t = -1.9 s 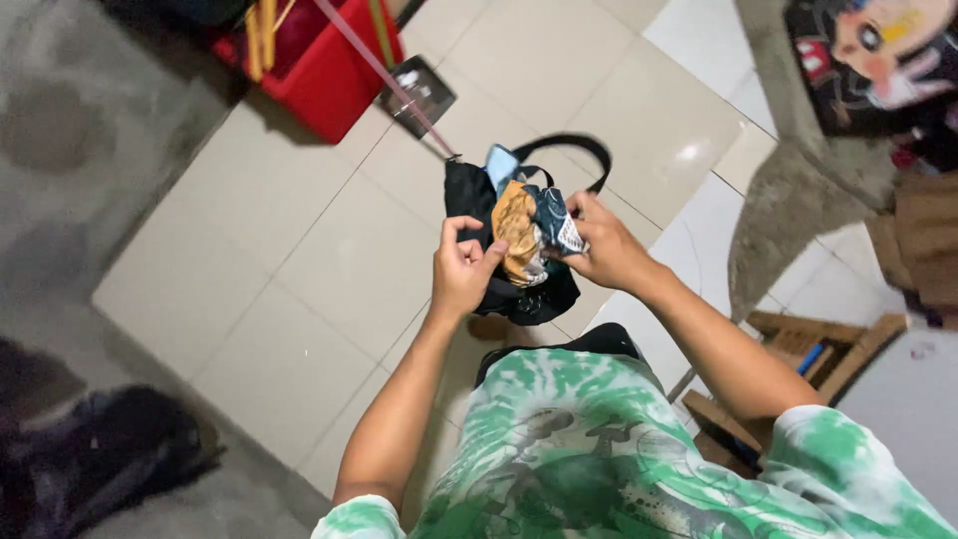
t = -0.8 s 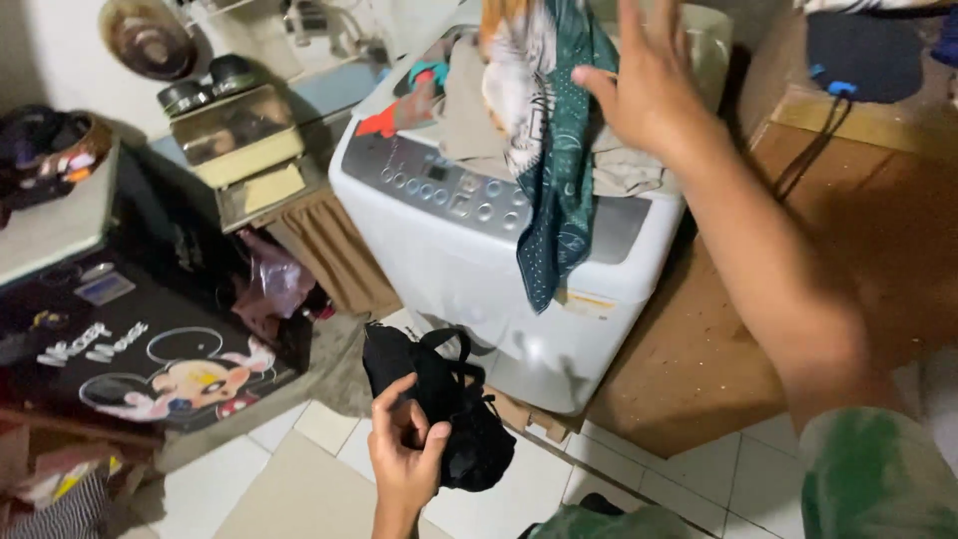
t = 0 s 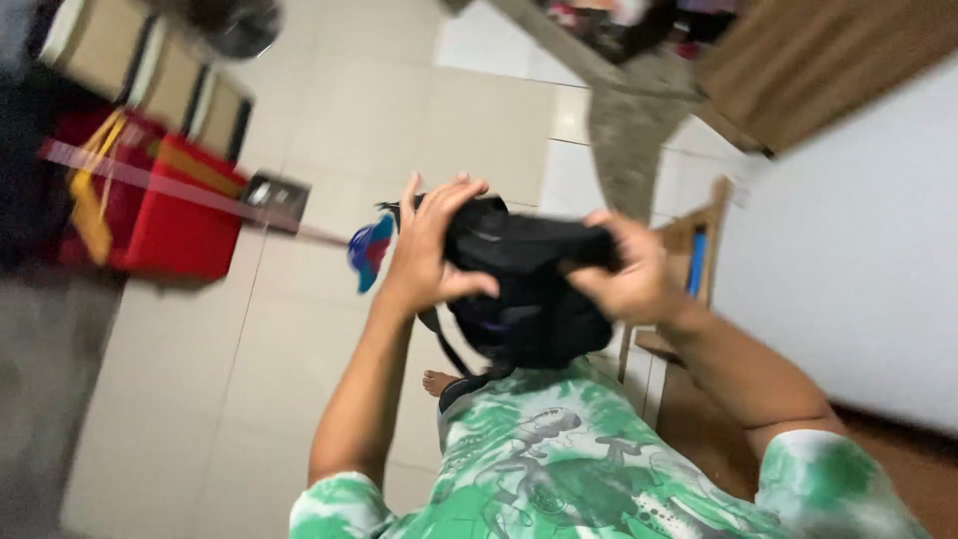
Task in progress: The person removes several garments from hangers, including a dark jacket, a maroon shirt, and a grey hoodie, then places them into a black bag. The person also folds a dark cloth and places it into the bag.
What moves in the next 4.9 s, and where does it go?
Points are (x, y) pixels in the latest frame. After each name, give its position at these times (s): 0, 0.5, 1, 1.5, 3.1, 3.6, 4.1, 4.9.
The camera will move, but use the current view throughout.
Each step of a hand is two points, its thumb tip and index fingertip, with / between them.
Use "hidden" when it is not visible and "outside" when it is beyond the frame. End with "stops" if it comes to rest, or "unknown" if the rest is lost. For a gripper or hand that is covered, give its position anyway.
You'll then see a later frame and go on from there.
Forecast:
black shoulder bag with purple zipper: (524, 284) (365, 233) (304, 292) (208, 281) outside outside outside outside
left hand: (489, 296)/(478, 194) (151, 377)/(159, 338) (209, 353)/(219, 344) outside outside unknown
right hand: (559, 270)/(574, 239) (318, 183)/(308, 155) outside (51, 290)/(91, 296) outside unknown

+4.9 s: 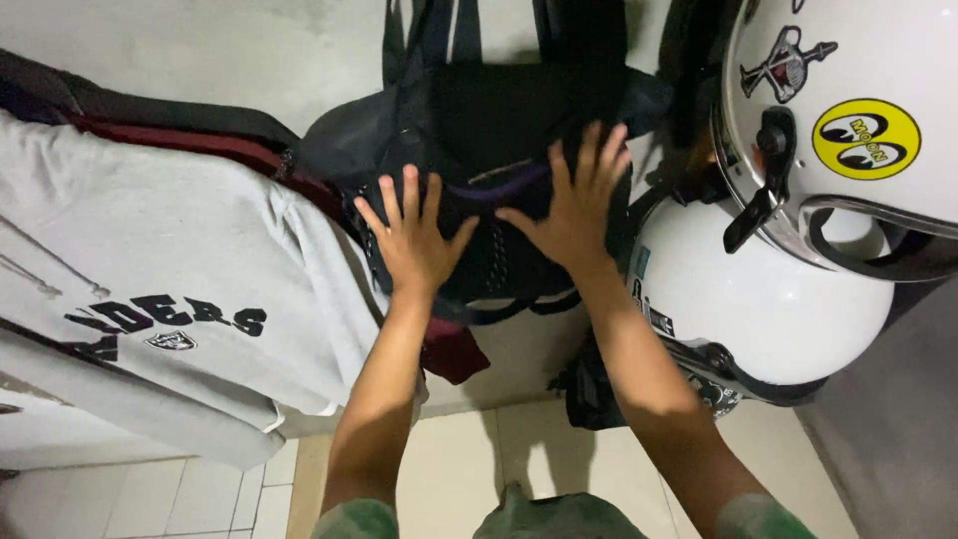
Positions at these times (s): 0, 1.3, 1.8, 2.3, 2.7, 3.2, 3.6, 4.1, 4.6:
black shoulder bag with purple zipper: (494, 187) (500, 182) (507, 184) (509, 233) hidden hidden hidden hidden hidden
left hand: (473, 221)/(440, 177) (483, 206)/(442, 160) (504, 264)/(473, 222) outside/(602, 495) outside outside outside outside outside
right hand: (497, 211)/(555, 139) (531, 188)/(565, 137) (518, 252)/(551, 195) outside outside outside outside outside outside

